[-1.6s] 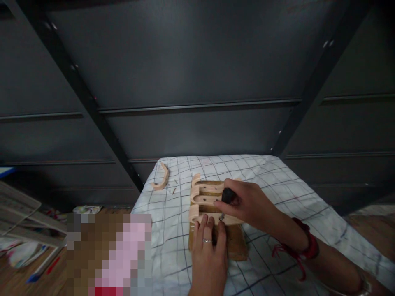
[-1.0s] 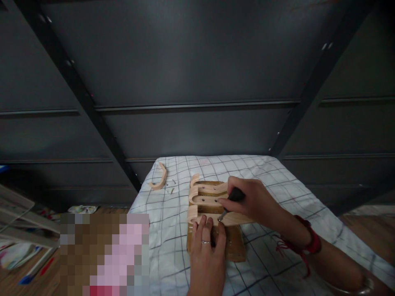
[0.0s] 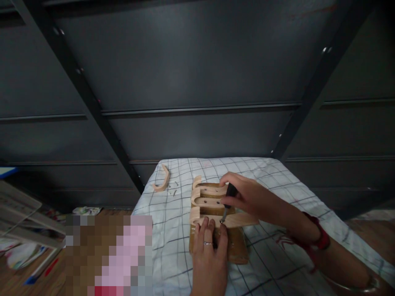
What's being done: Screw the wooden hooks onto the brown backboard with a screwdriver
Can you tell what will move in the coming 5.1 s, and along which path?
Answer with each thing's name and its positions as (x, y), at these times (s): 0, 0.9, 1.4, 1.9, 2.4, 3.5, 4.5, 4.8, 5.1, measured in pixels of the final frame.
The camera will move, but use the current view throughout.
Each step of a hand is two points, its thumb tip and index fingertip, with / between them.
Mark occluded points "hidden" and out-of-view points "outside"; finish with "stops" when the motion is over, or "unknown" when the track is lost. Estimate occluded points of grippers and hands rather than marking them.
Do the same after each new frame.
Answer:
black-handled screwdriver: (229, 200) (234, 209) (228, 200) (228, 206) (229, 208) (232, 205) (231, 204) (234, 209) (232, 204)
right hand: (223, 196)/(224, 192) (236, 211)/(226, 210) (215, 191)/(227, 193) (225, 208)/(220, 202) (228, 214)/(214, 205) (225, 202)/(221, 198) (222, 194)/(228, 194) (242, 206)/(236, 211) (222, 201)/(227, 197)

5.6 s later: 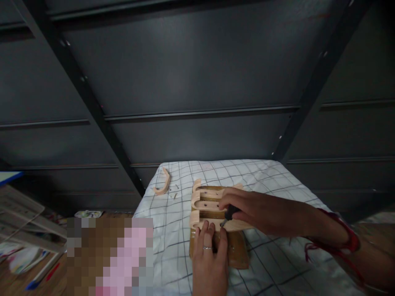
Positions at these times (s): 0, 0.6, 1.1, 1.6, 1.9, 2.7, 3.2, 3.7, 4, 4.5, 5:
black-handled screwdriver: (230, 212) (225, 210) (233, 208) (229, 220) (237, 202) (233, 213) (231, 211) (233, 209) (232, 210) (234, 213) (230, 212)
right hand: (235, 214)/(220, 213) (220, 210)/(219, 209) (228, 199)/(234, 198) (237, 210)/(234, 214) (246, 193)/(243, 200) (241, 209)/(235, 216) (229, 204)/(223, 209) (224, 196)/(234, 202) (226, 201)/(229, 206) (226, 212)/(231, 211) (228, 217)/(218, 209)

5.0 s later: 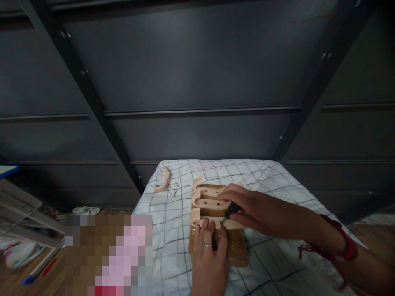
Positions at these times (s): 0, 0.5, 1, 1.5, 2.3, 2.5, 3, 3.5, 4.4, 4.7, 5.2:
black-handled screwdriver: (230, 210) (230, 205) (234, 212) (229, 208) (231, 208) (236, 217) (232, 211) (235, 212) (231, 212) (230, 209) (232, 214)
right hand: (229, 215)/(218, 206) (218, 196)/(232, 200) (241, 217)/(229, 215) (219, 205)/(222, 207) (223, 200)/(230, 203) (238, 218)/(233, 220) (224, 195)/(232, 204) (241, 216)/(236, 215) (234, 215)/(233, 218) (221, 203)/(230, 206) (230, 217)/(223, 217)

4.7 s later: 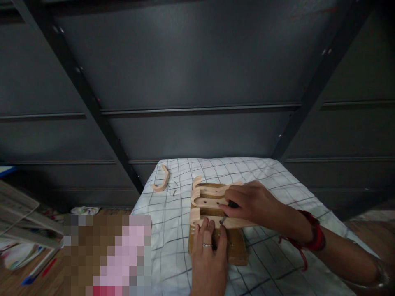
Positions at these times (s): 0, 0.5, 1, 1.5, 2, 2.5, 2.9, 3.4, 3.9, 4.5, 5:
black-handled screwdriver: (230, 208) (231, 214) (230, 207) (232, 212) (230, 209) (231, 209) (231, 207) (232, 207) (230, 209) (238, 205) (247, 196)
right hand: (221, 202)/(230, 205) (230, 217)/(222, 217) (218, 196)/(227, 203) (234, 213)/(229, 216) (223, 194)/(228, 202) (233, 210)/(227, 211) (224, 198)/(232, 204) (226, 208)/(223, 203) (224, 208)/(225, 208) (229, 194)/(237, 201) (241, 183)/(248, 192)

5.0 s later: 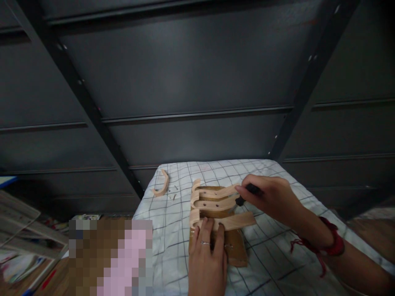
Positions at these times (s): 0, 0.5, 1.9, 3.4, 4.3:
black-handled screwdriver: (243, 197) (232, 197) (229, 206) (186, 168) (232, 199)
left hand: (215, 245)/(223, 226) (207, 255)/(214, 239) (207, 249)/(209, 226) unknown
right hand: (236, 185)/(244, 194) (230, 190)/(232, 194) (231, 200)/(230, 203) (184, 167)/(181, 165) (234, 197)/(230, 194)

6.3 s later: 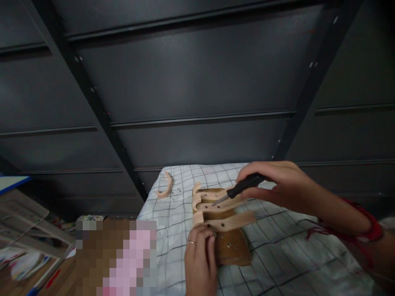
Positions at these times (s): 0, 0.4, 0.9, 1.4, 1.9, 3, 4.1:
black-handled screwdriver: (238, 189) (234, 217) (219, 217) (222, 213) (217, 211) (210, 216) (208, 217)
small metal screw: (214, 234) (212, 233) (205, 229) (210, 223) stops
left hand: (210, 239)/(216, 237) (208, 239)/(213, 238) (207, 235)/(206, 226) (208, 227)/(199, 216) (207, 227)/(196, 213) (207, 227)/(195, 210) (206, 227)/(186, 211)
right hand: (235, 195)/(235, 190) (242, 218)/(239, 222) (230, 218)/(231, 225) (228, 212)/(225, 216) (224, 212)/(220, 214) (215, 208)/(213, 217) (208, 214)/(216, 220)

